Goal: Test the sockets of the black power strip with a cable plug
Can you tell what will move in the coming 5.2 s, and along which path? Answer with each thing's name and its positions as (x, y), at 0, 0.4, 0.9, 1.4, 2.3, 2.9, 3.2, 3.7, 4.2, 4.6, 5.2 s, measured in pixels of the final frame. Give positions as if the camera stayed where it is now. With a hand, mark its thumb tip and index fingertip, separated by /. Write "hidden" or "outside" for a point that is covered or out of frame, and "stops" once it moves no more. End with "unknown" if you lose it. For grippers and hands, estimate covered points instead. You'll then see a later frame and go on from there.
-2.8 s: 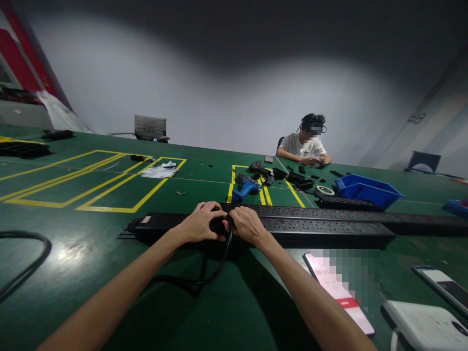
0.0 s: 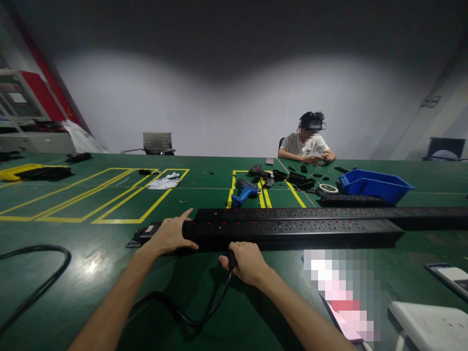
black cable with plug: (231, 258) (230, 259) (230, 259) (230, 259) (231, 256) (233, 253) (225, 239) (222, 223) stops
long black power strip: (266, 233) (265, 233) (259, 232) (249, 233) (243, 234) stops
left hand: (195, 244)/(194, 210) (193, 244)/(194, 221) (187, 241)/(188, 221) (176, 240)/(179, 220) (189, 227)/(190, 221) (237, 272)/(220, 284) (226, 245)/(217, 262) (221, 229)/(222, 242) (223, 231)/(223, 245) (222, 230)/(220, 248) (217, 226)/(209, 245)
right hand: (223, 256)/(232, 255) (223, 255)/(232, 255) (222, 257)/(231, 256) (222, 257)/(231, 257) (222, 258)/(231, 252) (233, 254)/(235, 246) (226, 256)/(232, 249) (232, 256)/(232, 255) stops

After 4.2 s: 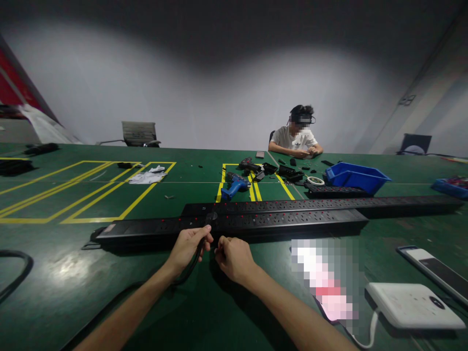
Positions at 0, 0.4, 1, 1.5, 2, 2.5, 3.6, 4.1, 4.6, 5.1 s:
left hand: (211, 226)/(212, 240) (210, 225)/(208, 243) (205, 221)/(196, 241) (214, 227)/(207, 251) (208, 218)/(202, 237) (208, 218)/(212, 227) (215, 216)/(213, 230) (215, 217)/(216, 232) stops

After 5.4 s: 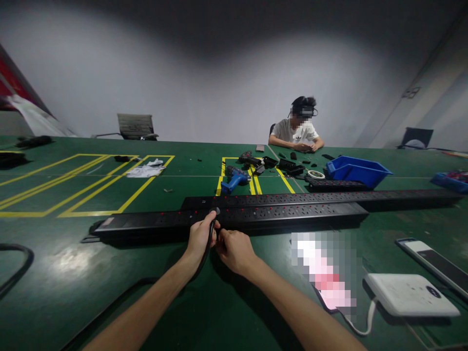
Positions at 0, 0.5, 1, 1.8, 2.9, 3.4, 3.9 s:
black cable with plug: (216, 212) (216, 213) (215, 213) (215, 223) (214, 223) (216, 222) hidden
right hand: (223, 244)/(222, 243) (222, 237)/(224, 239) (220, 218)/(220, 222) (193, 190)/(202, 195) (196, 193)/(201, 195) (200, 195)/(202, 195) (200, 195)/(203, 193)

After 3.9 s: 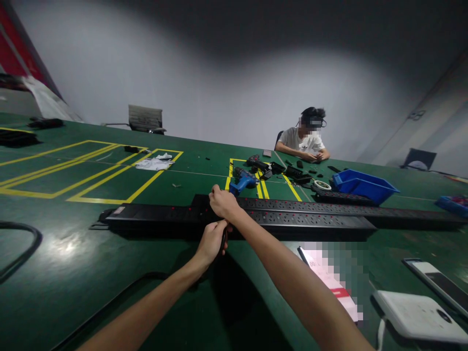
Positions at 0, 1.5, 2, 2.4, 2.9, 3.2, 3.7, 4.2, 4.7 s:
right hand: (211, 193)/(213, 192) (236, 220)/(230, 213) (235, 223)/(231, 215) (235, 222)/(231, 216) (235, 222)/(231, 215) (235, 222)/(231, 216) (235, 222)/(231, 216) (235, 222)/(232, 214) (220, 220)/(226, 211)

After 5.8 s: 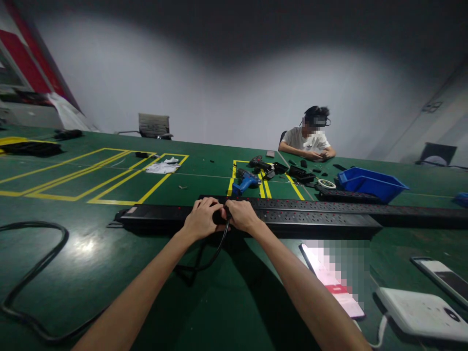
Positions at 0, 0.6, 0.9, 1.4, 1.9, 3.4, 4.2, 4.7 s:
black cable with plug: (228, 214) (238, 209) (234, 236) (234, 240) (233, 243) (237, 234) (225, 211) (228, 210)
long black power strip: (249, 221) (249, 221) (249, 221) (243, 221) (240, 221) (234, 222) stops
left hand: (224, 224)/(223, 212) (227, 225)/(225, 209) (226, 225)/(225, 210) (204, 231)/(207, 196) (195, 227)/(200, 199) (240, 230)/(226, 238) (223, 209)/(220, 220) (231, 215)/(224, 220)
right hand: (225, 211)/(228, 209) (230, 206)/(233, 203) (225, 235)/(231, 227) (224, 241)/(229, 233) (224, 243)/(228, 237) (235, 241)/(237, 225) (237, 244)/(232, 239) (235, 246)/(231, 242)

